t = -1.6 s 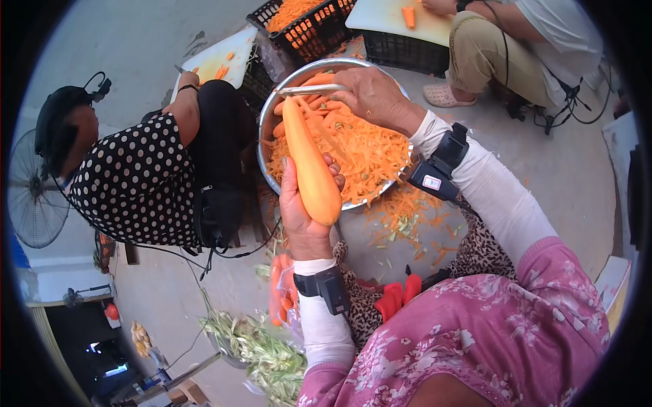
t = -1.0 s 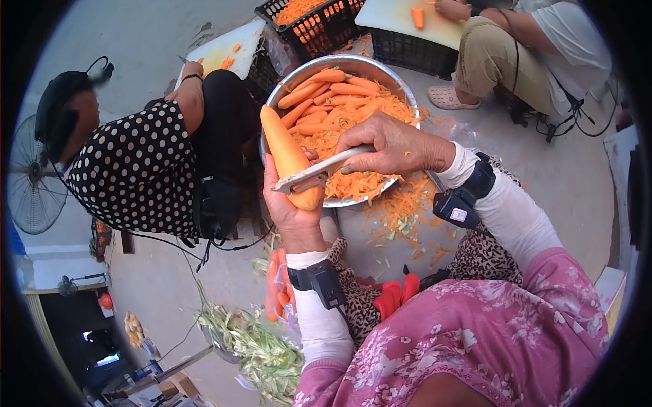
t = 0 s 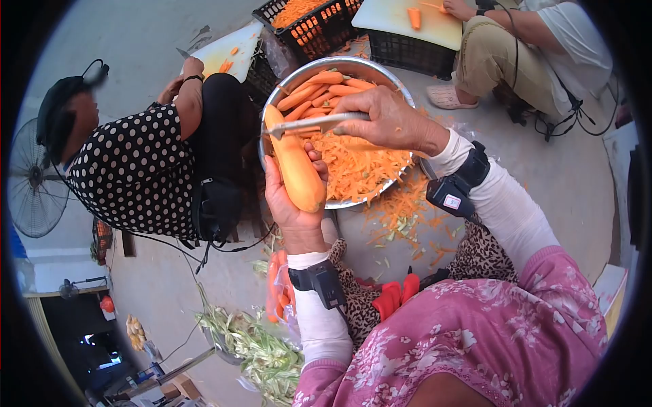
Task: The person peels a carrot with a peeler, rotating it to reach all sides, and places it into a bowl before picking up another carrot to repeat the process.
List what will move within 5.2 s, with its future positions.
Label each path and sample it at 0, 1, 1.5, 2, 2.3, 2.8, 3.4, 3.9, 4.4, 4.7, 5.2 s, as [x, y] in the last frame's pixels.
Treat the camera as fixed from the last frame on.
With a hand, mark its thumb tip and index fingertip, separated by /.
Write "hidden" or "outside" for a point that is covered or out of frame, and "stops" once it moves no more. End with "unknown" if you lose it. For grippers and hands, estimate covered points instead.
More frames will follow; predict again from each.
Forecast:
vegetable peeler: [314, 123] [334, 97] [320, 191] [329, 98] [321, 157] [312, 133] [328, 105] [328, 113] [290, 117] [289, 130] [303, 119]
long tapered carrot: [295, 163] [313, 183] [294, 177] [313, 175] [296, 179] [309, 177] [303, 174] [310, 172] [297, 166] [307, 167] [323, 155]
left hand: [264, 157]/[294, 137] [287, 177]/[315, 163] [266, 175]/[294, 157] [288, 170]/[318, 151] [266, 173]/[294, 154] [280, 168]/[305, 155] [278, 167]/[306, 154] [289, 166]/[307, 155] [275, 165]/[297, 149] [282, 161]/[300, 144] [298, 142]/[317, 124]
right hand: [340, 131]/[339, 125] [352, 109]/[353, 97] [349, 190]/[342, 180] [351, 106]/[353, 96] [346, 164]/[343, 153] [337, 139]/[335, 129] [342, 112]/[349, 106] [343, 124]/[343, 118] [311, 141]/[305, 135] [311, 149]/[305, 141] [327, 135]/[323, 126]

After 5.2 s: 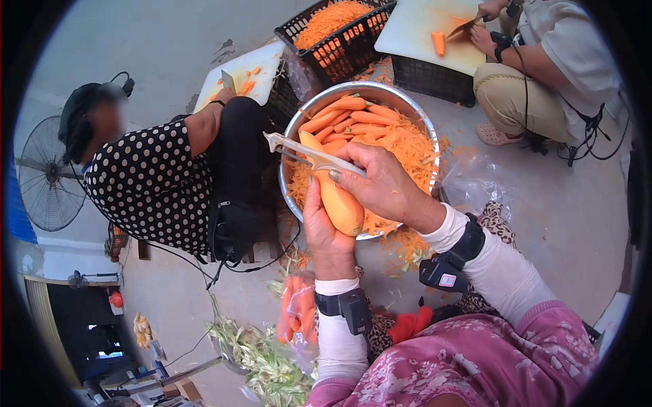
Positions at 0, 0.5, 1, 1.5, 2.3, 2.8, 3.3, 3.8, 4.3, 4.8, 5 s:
vegetable peeler: [314, 157] [340, 139] [330, 156] [328, 179] [336, 168] [372, 152] [375, 162] [342, 112] [293, 51] [264, 45] [263, 45]
long tapered carrot: [334, 191] [329, 188] [325, 199] [315, 202] [322, 203] [299, 210] [299, 218] [306, 208] [313, 208] [316, 208] [319, 205]
handful of carrot peel strips: hidden hidden hidden hidden hidden hidden hidden [363, 141] [330, 68] [309, 70] [321, 58]
left hand: [310, 177]/[330, 159] [304, 182]/[330, 166] [300, 194]/[320, 179] [279, 203]/[308, 177] [293, 196]/[311, 177] [274, 205]/[290, 191] [276, 213]/[292, 200] [280, 204]/[299, 192] [287, 202]/[304, 190] [292, 200]/[309, 189] [295, 198]/[312, 188]
right hand: [337, 175]/[334, 164] [358, 167]/[355, 149] [365, 181]/[362, 171] [372, 178]/[357, 168] [351, 202]/[352, 188] [387, 165]/[386, 158] [393, 166]/[391, 162] [362, 127]/[364, 122] [317, 59]/[319, 50] [291, 46]/[295, 42] [290, 46]/[291, 38]

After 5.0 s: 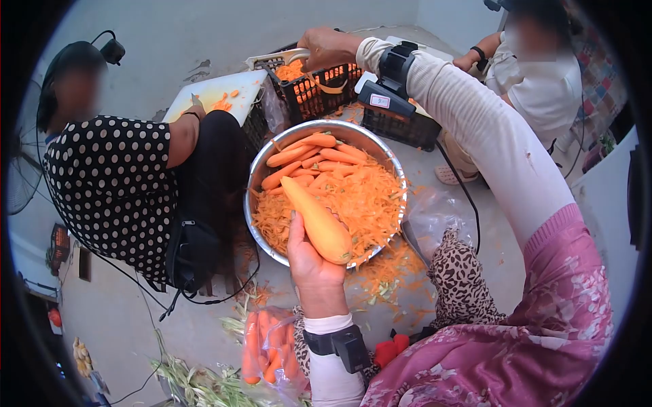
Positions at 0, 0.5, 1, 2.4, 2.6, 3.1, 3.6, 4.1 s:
vegetable peeler: [279, 58] [292, 80] [327, 168] [377, 172] [377, 174] [393, 160] [399, 157] [391, 161]
long tapered carrot: [318, 221] [312, 223] [298, 227] [327, 213] [327, 215] [340, 182] [347, 172] [361, 179]
handful of carrot peel strips: [328, 83] [323, 107] hidden hidden hidden hidden hidden hidden
left hand: [292, 212]/[311, 203] [290, 215]/[309, 205] [281, 215]/[300, 206] [276, 200]/[272, 191] [269, 207]/[263, 198] [265, 207]/[265, 200] [290, 199]/[277, 190] [293, 206]/[293, 194]
right hand: [304, 65]/[305, 59] [317, 94]/[322, 88] [347, 178]/[346, 174] [373, 208]/[354, 197] [373, 210]/[354, 199] [383, 185]/[363, 179] [392, 172]/[368, 171] [383, 178]/[375, 174]

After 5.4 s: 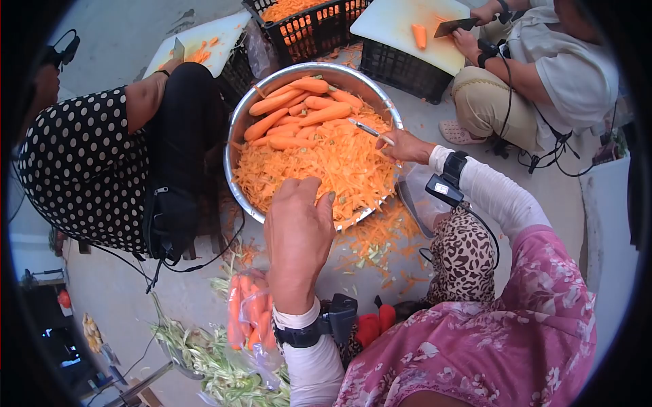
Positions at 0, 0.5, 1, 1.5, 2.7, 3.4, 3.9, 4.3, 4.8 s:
vegetable peeler: [371, 131] [353, 93] [310, 106] [323, 114] [286, 133] [290, 127] [292, 129] [292, 131] [310, 93]
thick blunt-ended carrot: hidden hidden hidden hidden [303, 136] [303, 136] [303, 136] [304, 137] [303, 109]
left hand: [325, 199]/[317, 189] [342, 210]/[337, 211] [344, 216]/[335, 193] [337, 198]/[328, 175] [321, 180]/[313, 158] [316, 179]/[317, 155] [319, 182]/[318, 154] [321, 185]/[319, 157] [330, 175]/[325, 157]
right hand: [383, 152]/[379, 148] [370, 110]/[370, 111] [332, 110]/[328, 106] [340, 112]/[337, 109] [305, 132]/[299, 128] [311, 139]/[301, 129] [314, 140]/[301, 132] [314, 138]/[303, 131] [301, 95]/[297, 99]

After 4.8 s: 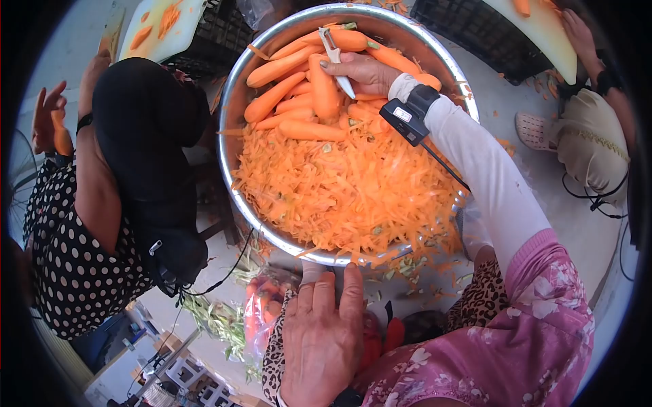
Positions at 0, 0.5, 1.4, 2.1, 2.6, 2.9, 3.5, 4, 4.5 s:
vegetable peeler: [335, 59] [331, 59] [244, 247] [372, 86] [328, 98] [327, 113] [321, 29] [337, 32] [261, 94]
long tapered carrot: [426, 81] [426, 81] [426, 81] [378, 87] [398, 74] stops
thick blunt-ended carrot: [324, 88] [315, 90] [263, 288] [279, 304] [262, 311] [255, 313] [278, 311] [282, 310] [260, 303]
left hand: [353, 304]/[349, 267] [358, 303]/[353, 267] [223, 272]/[252, 242] [234, 299]/[278, 261] [221, 307]/[259, 262] [208, 307]/[254, 273] [238, 304]/[275, 261] [241, 303]/[280, 261] [215, 295]/[258, 262]
right hand: [319, 67]/[314, 69] [316, 58]/[306, 64] [320, 264]/[306, 244] [406, 91]/[402, 81] [356, 103]/[352, 97] [362, 116]/[346, 110] [345, 76]/[331, 52] [369, 53]/[368, 40] [288, 92]/[283, 90]

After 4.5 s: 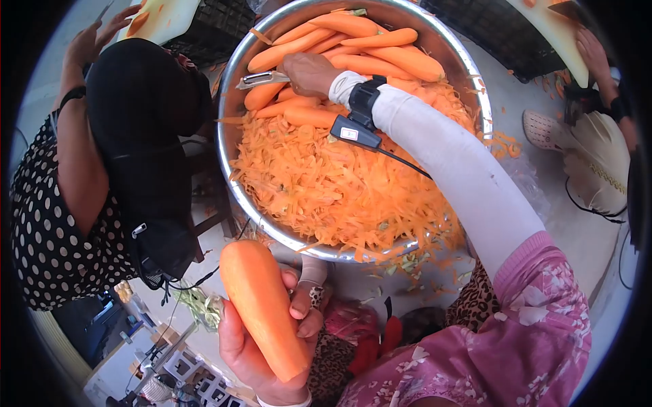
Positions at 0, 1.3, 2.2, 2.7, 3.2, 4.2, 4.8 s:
vegetable peeler: [264, 79] [427, 93] [527, 220] outside outside outside [365, 375]
thick blunt-ended carrot: [264, 308] [324, 330] [313, 383] outside outside [296, 403] outside
left hand: [214, 300]/[262, 264] [279, 324]/[324, 287] [262, 385]/[311, 364] [216, 406]/outside outside [242, 398]/[292, 403] outside
right hand: [292, 78]/[287, 76] [461, 113]/[460, 99] [524, 274]/[516, 257] outside outside outside [400, 383]/[427, 362]

